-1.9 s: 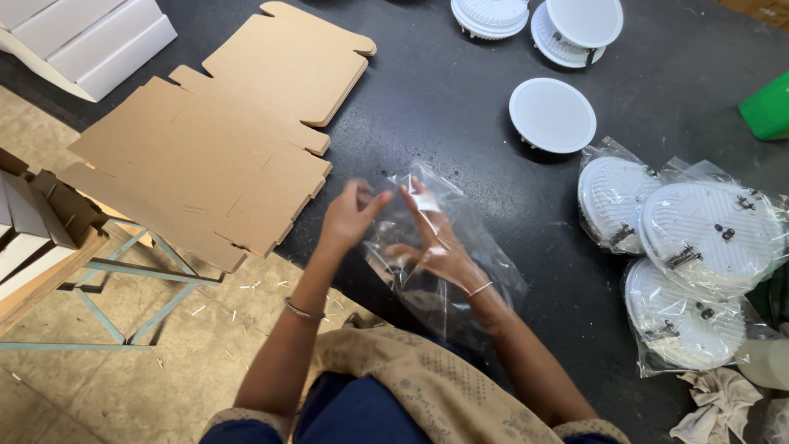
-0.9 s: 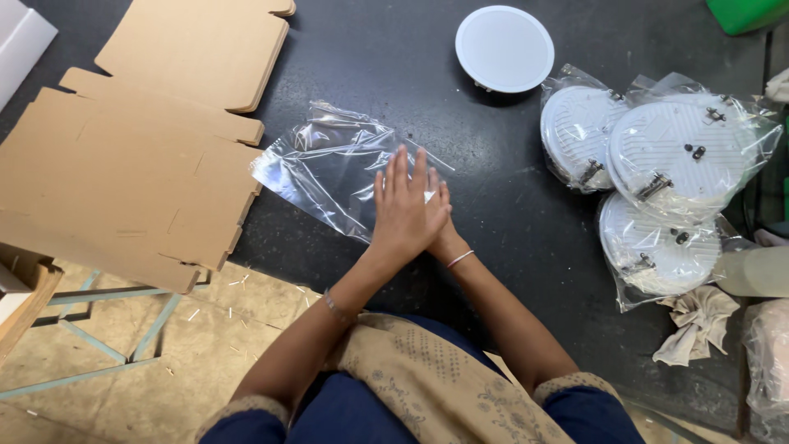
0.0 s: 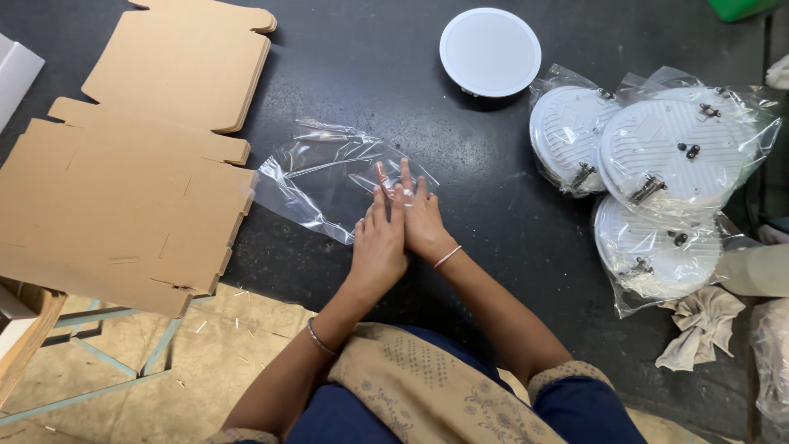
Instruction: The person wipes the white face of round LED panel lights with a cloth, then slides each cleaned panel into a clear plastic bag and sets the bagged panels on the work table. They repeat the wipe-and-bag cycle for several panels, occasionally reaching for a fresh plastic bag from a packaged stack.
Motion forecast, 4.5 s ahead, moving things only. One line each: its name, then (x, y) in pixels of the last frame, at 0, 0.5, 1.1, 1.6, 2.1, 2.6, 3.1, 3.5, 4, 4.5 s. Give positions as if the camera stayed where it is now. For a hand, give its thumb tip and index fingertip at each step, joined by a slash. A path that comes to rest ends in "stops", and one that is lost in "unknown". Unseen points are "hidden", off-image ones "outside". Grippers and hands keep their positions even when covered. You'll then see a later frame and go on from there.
clear plastic bag: (338, 180) (335, 183) (328, 178) (325, 187) (340, 193) (344, 204) (369, 219) (392, 231) (365, 226) (400, 250)
round white LED panel: (491, 53) (491, 53) (491, 31) (475, 226) (424, 230) (426, 228) (404, 229) (380, 216) (365, 216) (402, 287)
left hand: (399, 249)/(397, 189) (390, 208)/(389, 201) (377, 213)/(393, 185) (397, 209)/(414, 172) (422, 237)/(430, 196) (424, 237)/(432, 192) (447, 277)/(472, 224) (350, 297)/(350, 222) (374, 253)/(378, 227) (372, 254)/(373, 238)
right hand: (382, 210)/(380, 167) (429, 184)/(432, 182) (484, 43)/(487, 29) (542, 216)/(530, 209) (482, 235)/(471, 223) (479, 238)/(470, 225) (457, 238)/(450, 230) (430, 224)/(424, 211) (425, 231)/(413, 217) (443, 232)/(429, 224)

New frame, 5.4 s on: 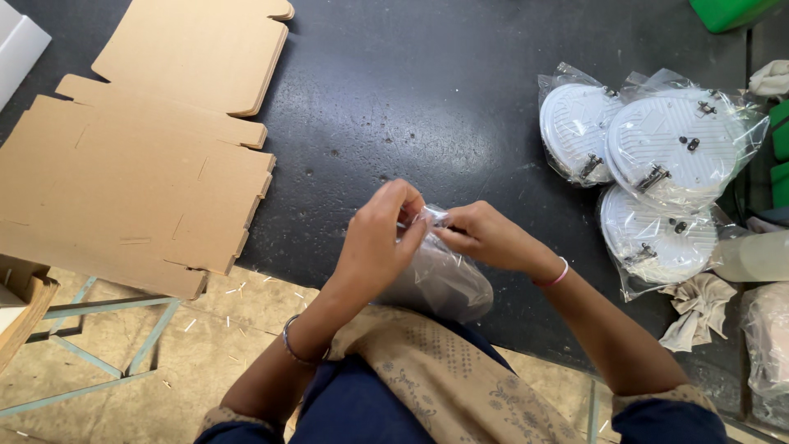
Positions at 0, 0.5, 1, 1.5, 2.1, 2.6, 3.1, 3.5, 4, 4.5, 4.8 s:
clear plastic bag: (438, 269) (439, 265) (425, 273) (445, 276) (449, 256) (715, 127) (706, 139) (694, 134) stops
round white LED panel: (434, 279) (435, 279) (425, 280) (441, 282) (446, 261) (715, 127) (706, 139) (694, 132) stops
round white LED panel: hidden hidden hidden hidden hidden hidden outside outside outside outside (421, 152)
round white LED panel: hidden hidden hidden hidden hidden hidden hidden outside outside (408, 18) (419, 196)
left hand: (426, 216)/(418, 207) (448, 252)/(436, 228) (433, 237)/(442, 235) (424, 275)/(432, 242) (432, 271)/(432, 198) (327, 238)/(290, 185) (334, 232)/(307, 192) (331, 225)/(300, 194) (334, 237)/(315, 220) (332, 232)/(313, 214) (328, 213)/(316, 195)
right hand: (439, 233)/(430, 231) (440, 231)/(434, 233) (439, 232)/(431, 236) (436, 233)/(431, 235) (485, 237)/(484, 222) (784, 150)/(770, 142) (771, 164)/(742, 179) (532, 81)/(534, 46) outside (440, 14)/(436, 2) (470, 176)/(466, 162)

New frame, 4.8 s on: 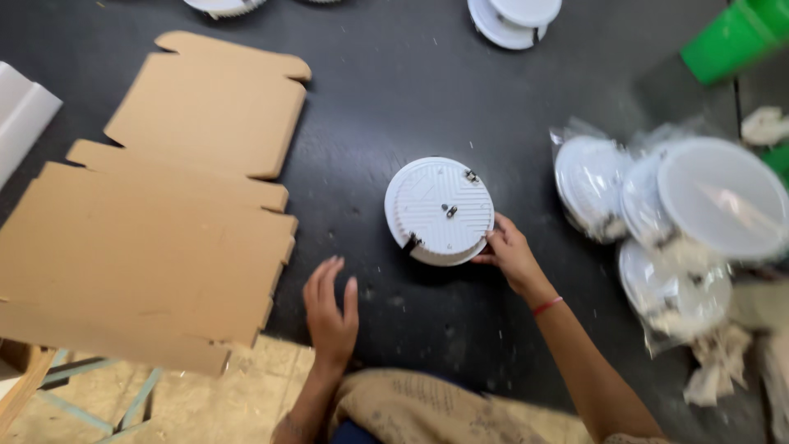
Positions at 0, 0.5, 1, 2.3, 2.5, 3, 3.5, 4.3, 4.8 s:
round white LED panel: (440, 210) (551, 260) (499, 209) stops
round white LED panel: (441, 255) (433, 259) (376, 263) (375, 256) (375, 256) (375, 256) (375, 256) (396, 256) (401, 260)
crumpled beige cloth: (718, 361) (718, 361) (718, 361) outside outside outside outside (436, 270) (385, 214)
translucent plastic bottle: (758, 300) (758, 300) (758, 300) (770, 303) (759, 299) outside (784, 302) (773, 307) (773, 307)
left hand: (353, 281)/(341, 261) (381, 249)/(381, 240) (316, 263)/(318, 250) (290, 296)/(271, 279) (292, 313)/(271, 297) (302, 317)/(284, 304) (305, 341)/(289, 323) (358, 284)/(346, 257) (364, 285)/(353, 252)
right hand: (487, 230)/(482, 215) (610, 281)/(606, 263) (495, 253)/(492, 239) outside outside outside outside (439, 272)/(438, 245) (407, 235)/(382, 206)

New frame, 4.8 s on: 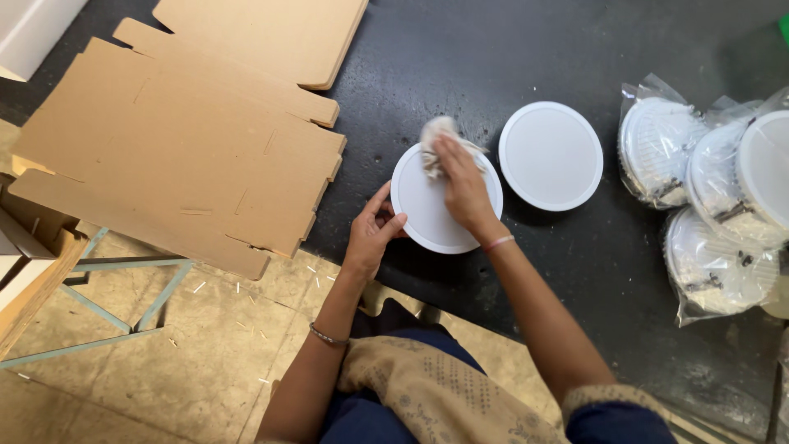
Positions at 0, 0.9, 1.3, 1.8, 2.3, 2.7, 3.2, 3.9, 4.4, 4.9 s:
round white LED panel: (446, 196) (447, 196) (445, 194) (449, 193) (438, 192) (423, 161) stops
crumpled beige cloth: (441, 144) (435, 146) (437, 236) (391, 166) (492, 265) (568, 202) (525, 152) (513, 120) (592, 143) (550, 190)
left hand: (406, 215)/(398, 182) (391, 204)/(398, 183) (396, 210)/(395, 184) (378, 200)/(389, 185) (389, 200)/(387, 176) (442, 187)/(444, 169) (493, 187)/(494, 173) (512, 193)/(497, 189) (514, 196)/(487, 172) (503, 199)/(486, 173)
right hand: (455, 173)/(435, 138) (449, 174)/(432, 148) (453, 263)/(436, 237) (413, 188)/(389, 170) (522, 281)/(495, 260) (577, 216)/(567, 197) (516, 178)/(505, 152) (511, 152)/(496, 125) (570, 171)/(575, 139) (548, 211)/(527, 194)

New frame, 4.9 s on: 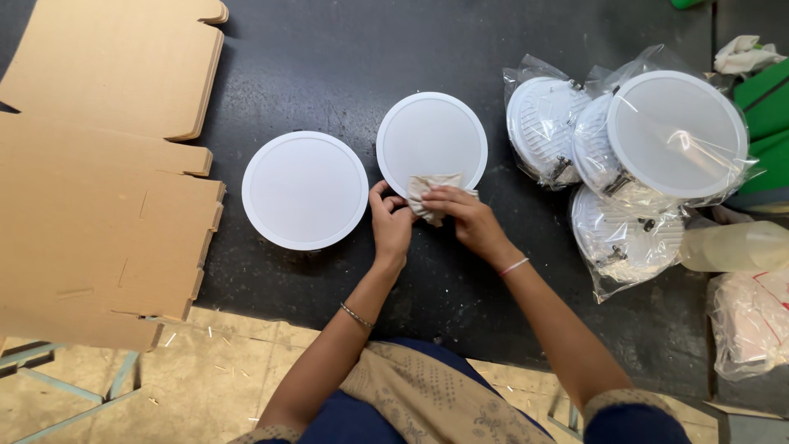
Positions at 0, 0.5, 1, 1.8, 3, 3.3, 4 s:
round white LED panel: (432, 148) (433, 146) (459, 196) (469, 212) (471, 212) (474, 212) (475, 204)
crumpled beige cloth: (434, 196) (472, 131) (478, 220) (410, 188) (447, 241) (454, 244) (494, 254)
left hand: (412, 205)/(392, 182) (411, 190)/(394, 182) (432, 232)/(417, 222) (445, 241)/(432, 235) (434, 242)/(426, 227) (418, 228)/(422, 224) (431, 226)/(427, 225)
right hand: (451, 212)/(423, 201) (483, 150)/(469, 129) (493, 232)/(482, 211) (425, 204)/(420, 196) (468, 259)/(458, 251) (469, 260)/(465, 251) (509, 277)/(498, 256)

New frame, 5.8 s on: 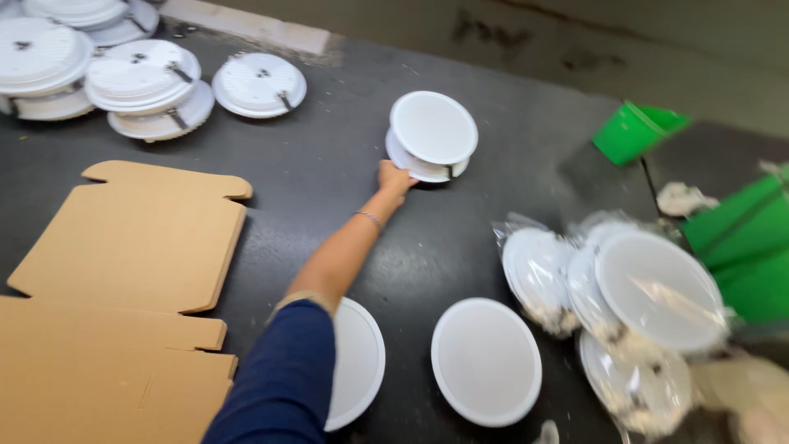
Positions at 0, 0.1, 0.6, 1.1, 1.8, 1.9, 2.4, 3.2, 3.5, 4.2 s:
round white LED panel: (434, 127) (428, 138) (416, 165) (433, 173) outside outside outside outside outside outside
round white LED panel: (424, 163) (419, 173) (402, 211) (402, 211) (402, 211) (402, 211) (402, 211) hidden hidden hidden
crumpled beige cloth: hidden outside outside outside outside outside (522, 432) (546, 422) outside outside
left hand: (414, 160)/(407, 152) (408, 172)/(400, 165) (374, 164)/(364, 161) (400, 166)/(393, 170) outside outside outside/(504, 432) outside/(509, 437) outside/(514, 440) outside/(515, 443)

